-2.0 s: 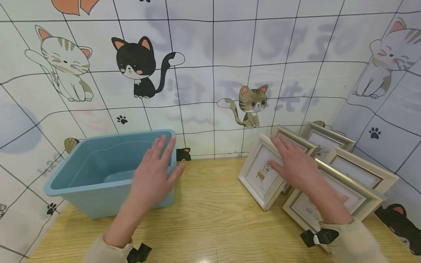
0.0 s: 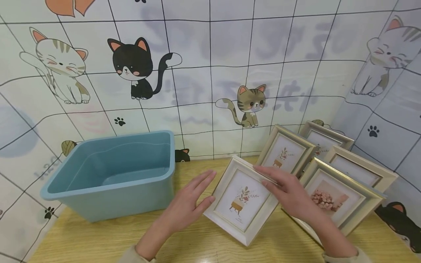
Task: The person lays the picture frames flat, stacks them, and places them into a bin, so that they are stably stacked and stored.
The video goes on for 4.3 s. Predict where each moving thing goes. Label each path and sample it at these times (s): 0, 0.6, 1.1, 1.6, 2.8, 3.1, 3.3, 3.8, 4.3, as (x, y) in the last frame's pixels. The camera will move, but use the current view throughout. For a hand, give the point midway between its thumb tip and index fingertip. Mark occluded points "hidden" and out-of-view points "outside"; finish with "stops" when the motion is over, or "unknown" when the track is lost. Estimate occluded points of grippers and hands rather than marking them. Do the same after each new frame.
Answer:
white picture frame with plant print: (242, 200) (232, 211) (230, 212) (233, 212) (226, 227) (225, 230) (226, 230) stops
left hand: (218, 185) (219, 187) (218, 191) (216, 194) (208, 205) stops
right hand: (260, 175) (256, 183) (255, 185) (260, 185) (260, 215) (259, 224) (259, 227) (260, 233) (259, 233)

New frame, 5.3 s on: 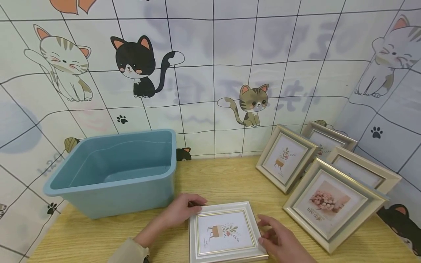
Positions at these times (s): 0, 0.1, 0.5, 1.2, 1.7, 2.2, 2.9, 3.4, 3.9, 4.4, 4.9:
gold picture frame with pink flower print: (332, 202) (332, 202) (332, 202) (332, 202) (331, 202) (328, 205) (295, 214) (254, 214) (233, 223) (230, 224) (234, 222)
left hand: (207, 205) (207, 206) (207, 207) (207, 207) (207, 207) (207, 207) (209, 199) (219, 191) (230, 188) (231, 187) (230, 191)
right hand: (260, 229) (262, 225) (301, 189) (357, 162) (343, 174) (342, 177) (322, 182) (284, 184) (262, 191) (261, 191) (267, 190)

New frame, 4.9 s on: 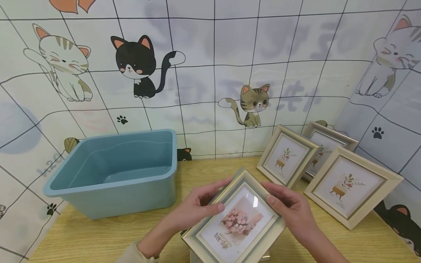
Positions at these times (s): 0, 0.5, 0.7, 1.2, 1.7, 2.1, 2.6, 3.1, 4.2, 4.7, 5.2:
gold picture frame with pink flower print: (236, 223) (242, 219) (244, 214) (243, 210) (238, 211) (230, 217) (229, 220) (228, 222) (229, 226) stops
left hand: (232, 192) (228, 196) (223, 196) (215, 197) (209, 191) (206, 190) (206, 194) (205, 197) (205, 204) stops
right hand: (268, 191) (273, 187) (276, 185) (275, 185) (270, 192) (264, 205) (262, 214) (260, 216) (260, 223) (260, 222) (275, 194)

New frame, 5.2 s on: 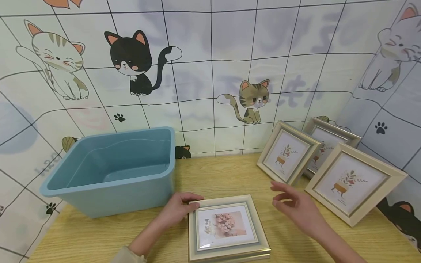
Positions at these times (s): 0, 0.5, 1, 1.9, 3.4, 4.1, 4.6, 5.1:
gold picture frame with plant print: (287, 154) (287, 154) (287, 154) (286, 158) (247, 202) (234, 206) (232, 205) (233, 200)
left hand: (204, 202) (204, 201) (204, 202) (204, 201) (219, 173) (223, 172) (222, 173) (218, 178)
right hand: (274, 191) (315, 126) (306, 132) (303, 134) (276, 165) (263, 171) (261, 169) (261, 166)

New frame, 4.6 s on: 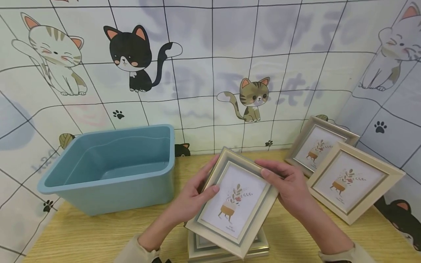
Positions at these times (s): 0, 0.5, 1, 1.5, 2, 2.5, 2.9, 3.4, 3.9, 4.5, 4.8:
gold picture frame with plant print: (232, 202) (233, 197) (238, 190) (233, 200) (227, 209) (226, 216) (225, 219) stops
left hand: (222, 171) (218, 175) (211, 182) (207, 179) (207, 185) (208, 191) stops
right hand: (262, 167) (261, 164) (272, 165) (268, 184) (262, 199) (262, 212) (261, 217) (260, 218) (261, 216) (323, 165) (367, 140)

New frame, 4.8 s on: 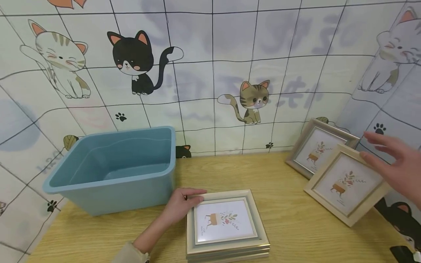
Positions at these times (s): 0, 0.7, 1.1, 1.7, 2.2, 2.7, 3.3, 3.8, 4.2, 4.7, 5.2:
beige picture frame with plant print: (351, 183) (350, 183) (350, 184) (348, 193) (332, 187) (311, 190) (258, 212) (245, 223) (246, 219) (250, 207) (251, 198)
left hand: (208, 195) (207, 195) (207, 195) (207, 196) (207, 194) (209, 185) (232, 188) (238, 194) (237, 196) (231, 195) (221, 190)
right hand: (366, 142) (367, 152) (368, 157) (368, 162) (365, 158) (348, 160) (287, 177) (275, 184) (278, 182) (283, 175) (288, 170)

